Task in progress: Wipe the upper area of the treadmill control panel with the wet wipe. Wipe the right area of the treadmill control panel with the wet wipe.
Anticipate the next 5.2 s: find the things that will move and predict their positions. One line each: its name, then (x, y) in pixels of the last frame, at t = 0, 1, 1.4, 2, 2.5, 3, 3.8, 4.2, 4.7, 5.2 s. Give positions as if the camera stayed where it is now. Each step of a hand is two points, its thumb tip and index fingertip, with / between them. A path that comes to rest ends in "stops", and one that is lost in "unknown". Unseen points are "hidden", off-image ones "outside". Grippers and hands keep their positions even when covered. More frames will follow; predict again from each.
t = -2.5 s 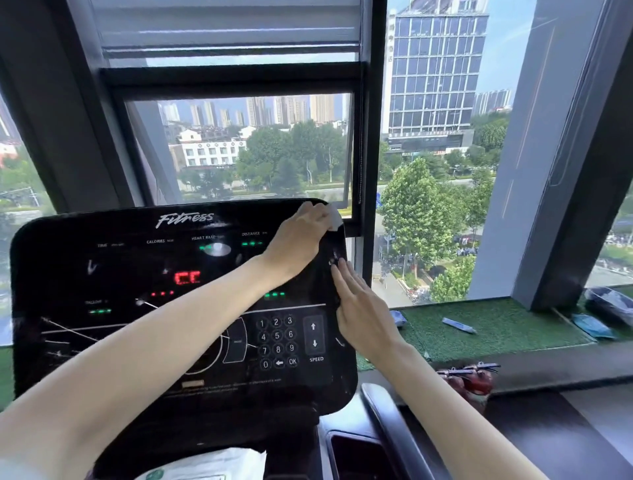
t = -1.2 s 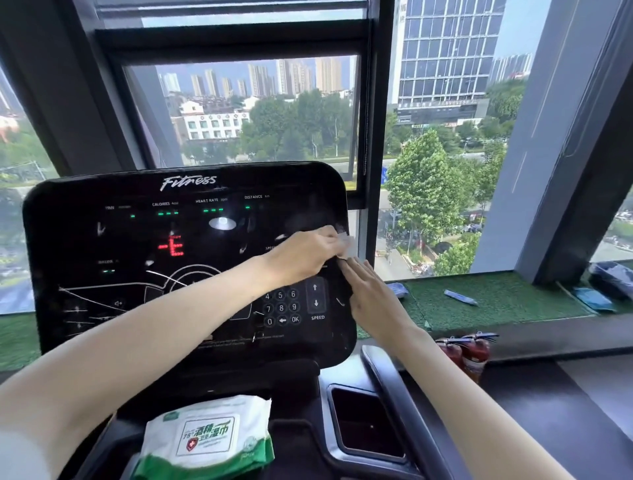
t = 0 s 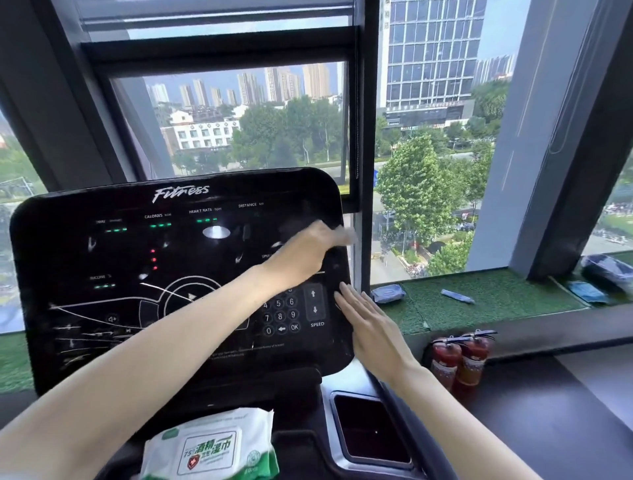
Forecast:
white wet wipe: (347, 237) (359, 269) (360, 291) (363, 292) (360, 281) (367, 307) (352, 368) (358, 350) (348, 362) (356, 273)
left hand: (320, 244)/(354, 234) (328, 268)/(365, 264) (332, 289)/(366, 288) (333, 299)/(367, 292) (329, 288)/(359, 274) (337, 308)/(369, 298) (321, 351)/(352, 360) (324, 343)/(353, 348) (321, 344)/(349, 357) (321, 273)/(352, 265)
right hand: (364, 333)/(340, 292) (360, 336)/(341, 305) (363, 338)/(343, 306) (368, 365)/(349, 338) (369, 363)/(349, 340) (368, 368)/(348, 341) (376, 371)/(364, 321) stops

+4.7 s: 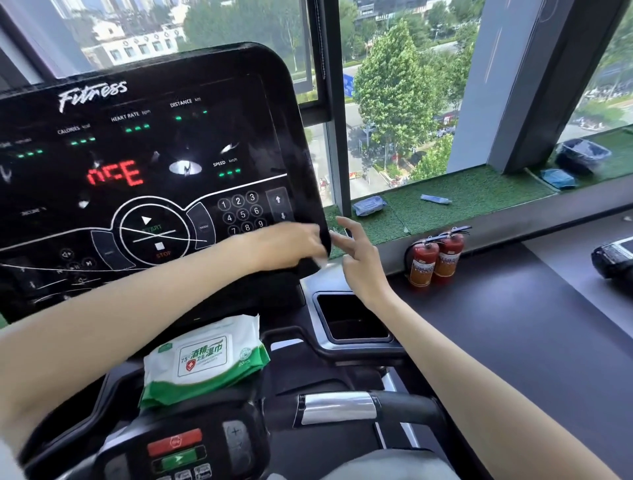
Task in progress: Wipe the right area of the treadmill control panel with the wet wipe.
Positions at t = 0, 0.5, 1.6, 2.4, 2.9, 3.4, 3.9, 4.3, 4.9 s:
white wet wipe: (322, 261) (320, 171) (291, 269) (192, 297) (115, 316) (70, 330) (33, 351) outside (32, 217)
left hand: (294, 249)/(323, 257) (283, 176)/(315, 163) (254, 266)/(293, 259) (152, 303)/(192, 292) (88, 323)/(121, 311) (35, 341)/(72, 322) outside/(24, 344) outside (17, 237)/(18, 219)
right hand: (352, 266)/(336, 223) (351, 265)/(338, 224) (322, 263)/(305, 227) (206, 310)/(183, 284) (132, 333)/(110, 309) (95, 349)/(69, 326) (79, 352)/(62, 329) (2, 304)/(8, 277) (56, 211)/(60, 207)

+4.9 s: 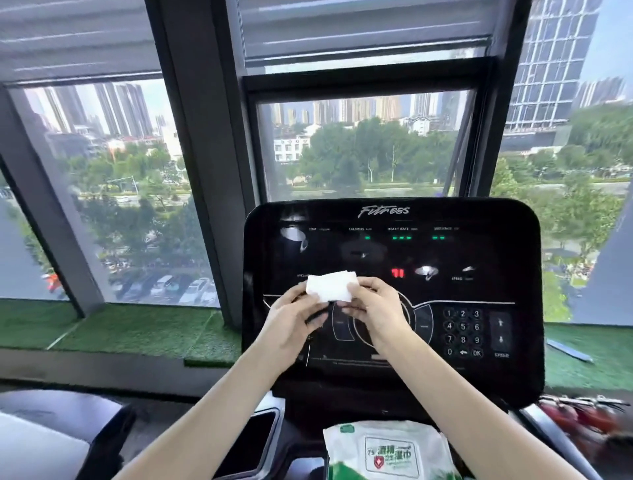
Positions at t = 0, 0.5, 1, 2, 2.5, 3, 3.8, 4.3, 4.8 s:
white wet wipe: (331, 286) (330, 291) (287, 279) (319, 259) (310, 247) (294, 228) (292, 222) (340, 240) (300, 223)
left hand: (320, 298)/(322, 285) (316, 288)/(314, 272) (278, 268)/(278, 267) (311, 263)/(317, 259) (301, 258)/(311, 249) (289, 235)/(297, 229) (289, 233)/(294, 226) (333, 245)/(339, 240) (298, 228)/(302, 224)
right hand: (348, 286)/(347, 283) (331, 289)/(335, 278) (314, 319)/(307, 290) (350, 292)/(332, 253) (353, 291)/(334, 253) (353, 290)/(334, 256) (391, 317)/(385, 260) (395, 317)/(385, 260) (397, 318)/(386, 262)

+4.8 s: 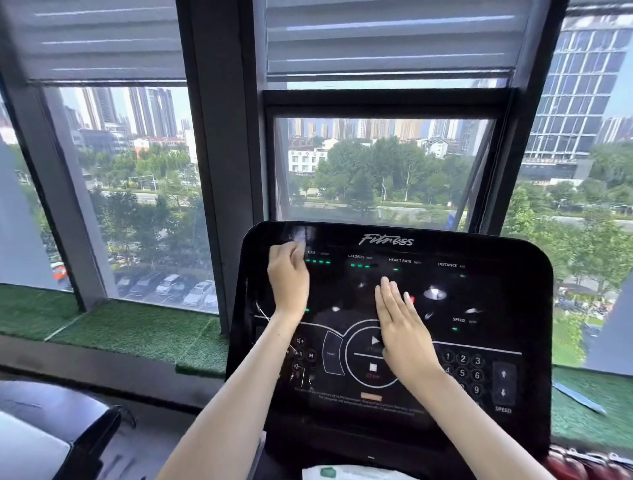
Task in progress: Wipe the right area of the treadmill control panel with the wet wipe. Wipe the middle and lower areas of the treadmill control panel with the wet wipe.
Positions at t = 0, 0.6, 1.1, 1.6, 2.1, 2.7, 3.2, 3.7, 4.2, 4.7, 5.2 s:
white wet wipe: (299, 244) (341, 251) (375, 274) (332, 248) (412, 279) (430, 284) (425, 261) (437, 254) (477, 280) (505, 308) (520, 296)
left hand: (296, 250)/(301, 246) (336, 255)/(343, 249) (367, 284)/(376, 276) (329, 256)/(334, 252) (405, 282)/(413, 278) (422, 287)/(430, 284) (424, 270)/(431, 266) (432, 262)/(442, 259) (466, 281)/(475, 281) (493, 307)/(506, 313) (503, 297)/(522, 300)
right hand: (392, 355)/(385, 293) (418, 346)/(398, 290) (440, 350)/(428, 297) (442, 352)/(426, 295) (444, 355)/(425, 297) (462, 343)/(449, 290) (483, 344)/(476, 291) (481, 349)/(475, 292) (507, 359)/(503, 311) (497, 386)/(494, 331) (520, 401)/(516, 351)

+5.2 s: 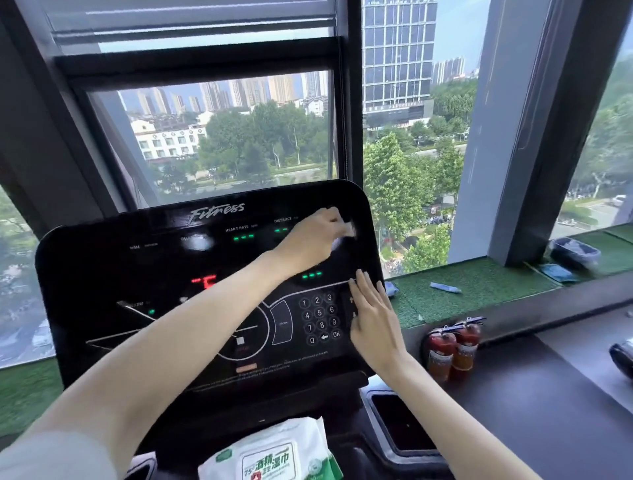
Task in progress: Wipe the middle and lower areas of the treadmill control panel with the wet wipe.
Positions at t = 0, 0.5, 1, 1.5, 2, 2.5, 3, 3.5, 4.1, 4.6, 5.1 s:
white wet wipe: (347, 231) (353, 259) (326, 248) (293, 237) (304, 263) (259, 252) (260, 261) (269, 274) (209, 273) (193, 287) (108, 297)
left hand: (335, 236)/(349, 233) (336, 266)/(355, 265) (316, 264)/(330, 252) (282, 252)/(292, 242) (290, 276)/(306, 265) (251, 265)/(260, 255) (260, 278)/(267, 264) (262, 287)/(272, 276) (208, 283)/(211, 274) (188, 298)/(195, 288) (107, 308)/(110, 298)
right hand: (365, 318)/(355, 278) (366, 325)/(355, 324) (366, 327)/(355, 312) (353, 322)/(344, 323) (352, 325)/(344, 326) (339, 328)/(323, 313) (328, 329)/(308, 314) (326, 328)/(306, 305) (300, 334)/(284, 294) (252, 339)/(235, 296) (246, 338)/(235, 290)

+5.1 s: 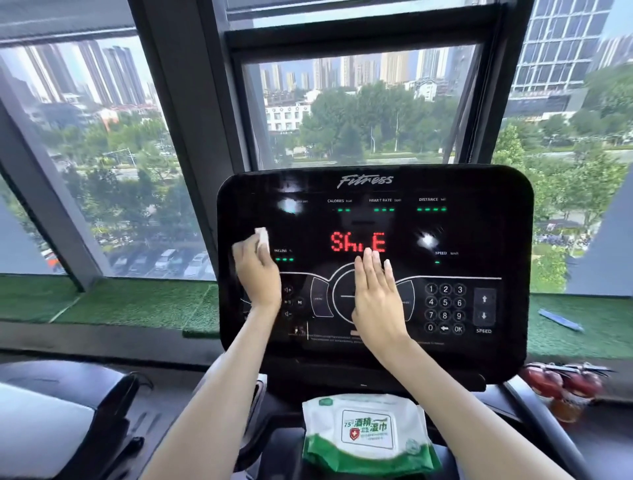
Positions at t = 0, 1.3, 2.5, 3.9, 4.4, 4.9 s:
white wet wipe: (262, 239) (268, 244) (379, 219) (294, 321) (302, 317) (283, 324)
left hand: (261, 248)/(263, 239) (264, 256)/(269, 245) (374, 229)/(381, 217) (291, 310)/(288, 305) (318, 315)/(300, 314) (268, 309)/(264, 313)
right hand: (367, 306)/(366, 258) (374, 306)/(366, 260) (446, 328)/(428, 312) (301, 308)/(298, 305) (304, 303)/(303, 313) (313, 296)/(319, 309)

